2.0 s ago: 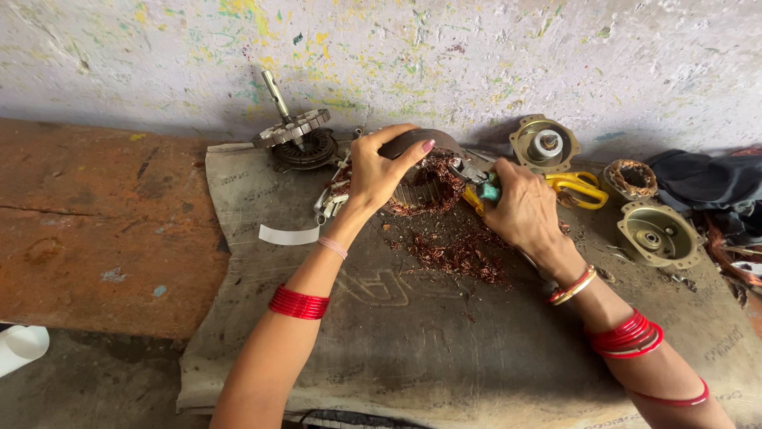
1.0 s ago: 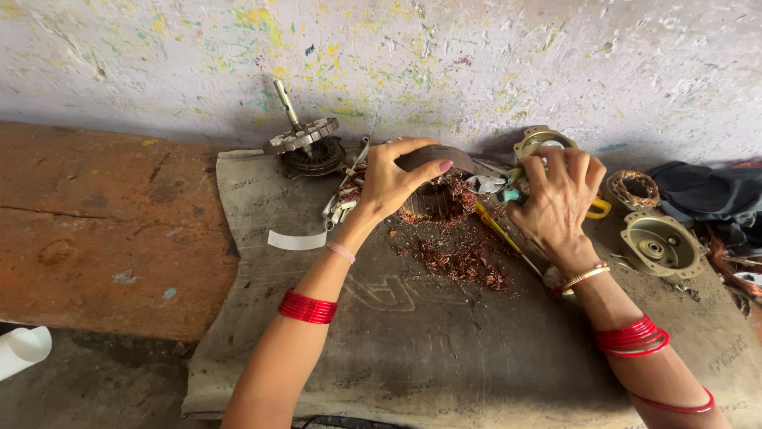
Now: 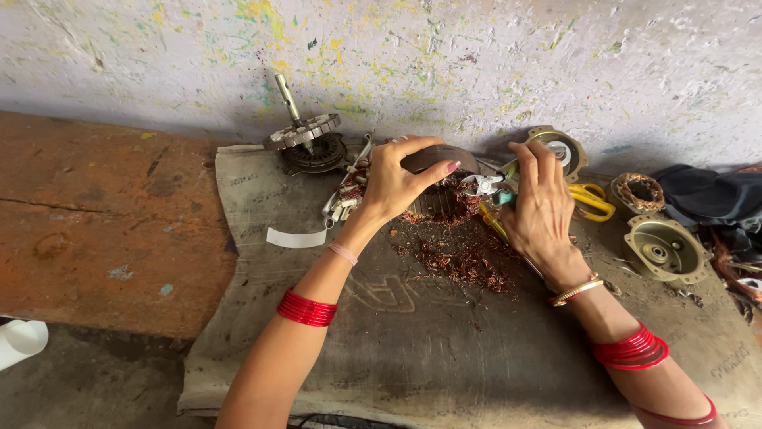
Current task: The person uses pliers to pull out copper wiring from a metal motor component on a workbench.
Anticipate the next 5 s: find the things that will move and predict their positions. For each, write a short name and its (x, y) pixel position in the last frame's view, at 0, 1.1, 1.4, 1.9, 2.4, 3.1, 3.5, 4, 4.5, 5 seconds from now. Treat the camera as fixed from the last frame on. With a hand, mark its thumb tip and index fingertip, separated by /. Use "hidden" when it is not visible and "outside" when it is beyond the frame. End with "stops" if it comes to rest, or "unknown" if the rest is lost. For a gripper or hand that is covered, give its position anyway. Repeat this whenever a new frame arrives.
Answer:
green-handled pliers: (499, 188) (499, 201) (498, 201) (500, 195) (503, 186) (504, 191) (501, 190) (496, 187) (504, 174) (506, 174)
left hand: (453, 167)/(446, 149) (454, 177)/(443, 148) (453, 170)/(442, 148) (453, 169)/(439, 144) (451, 163)/(440, 144) (451, 162)/(440, 143) (450, 164)/(438, 144) (440, 157)/(428, 141) (435, 151)/(424, 142) (435, 150)/(424, 141)
right hand: (519, 201)/(517, 143) (511, 224)/(495, 207) (507, 232)/(491, 187) (495, 205)/(501, 185) (509, 204)/(507, 147) (510, 198)/(516, 187) (510, 203)/(519, 180) (503, 204)/(505, 179) (521, 192)/(521, 146) (530, 195)/(531, 145)

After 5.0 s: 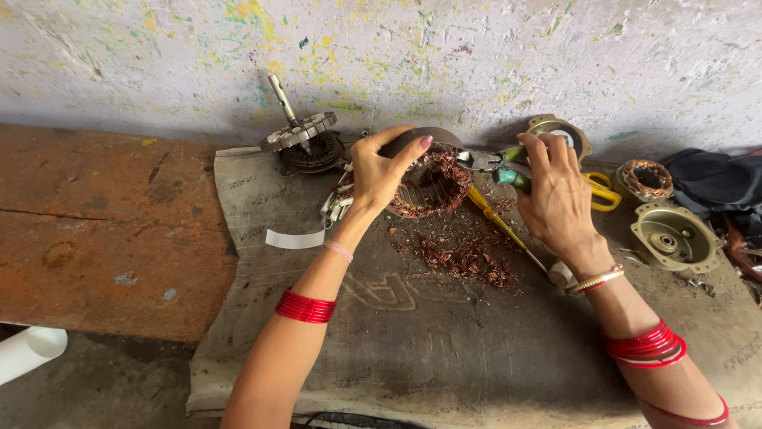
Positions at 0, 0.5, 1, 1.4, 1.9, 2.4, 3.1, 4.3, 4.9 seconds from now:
green-handled pliers: (501, 167) (502, 169) (499, 173) (499, 170) (498, 176) (499, 184) (492, 196) (503, 181) (500, 183)
left hand: (427, 145)/(418, 136) (432, 148)/(418, 133) (433, 149)/(423, 135) (429, 144)/(421, 133) (430, 143)/(417, 132) (434, 152)/(423, 137) (438, 161)/(426, 138) stops
right hand: (527, 188)/(525, 136) (526, 193)/(525, 128) (516, 193)/(519, 147) (527, 189)/(532, 156) (513, 188)/(523, 173) (511, 194)/(514, 186) (510, 227)/(507, 223) (517, 192)/(517, 161) (511, 194)/(509, 170)

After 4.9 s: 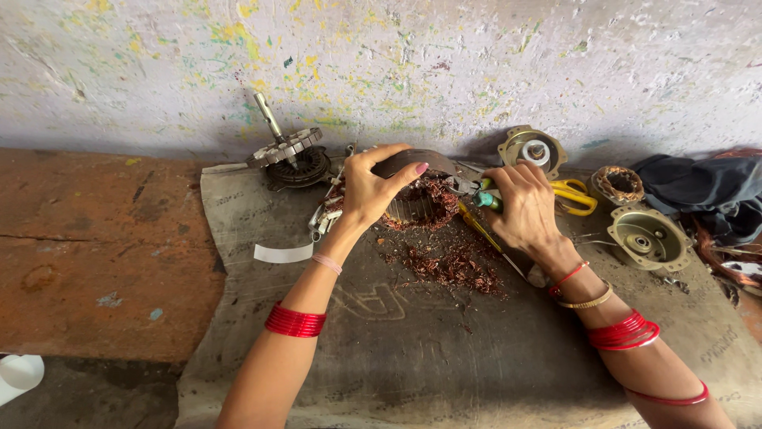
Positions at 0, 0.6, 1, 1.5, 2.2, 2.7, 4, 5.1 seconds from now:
green-handled pliers: (481, 191) (486, 188) (582, 138) (487, 180) (486, 181) (477, 192) (472, 201) (473, 201)
right hand: (492, 201)/(489, 178) (505, 187)/(494, 171) (560, 142)/(568, 137) (502, 180)/(497, 152) (502, 199)/(494, 145) (488, 205)/(484, 173) (473, 210)/(476, 201) (468, 215)/(471, 204)

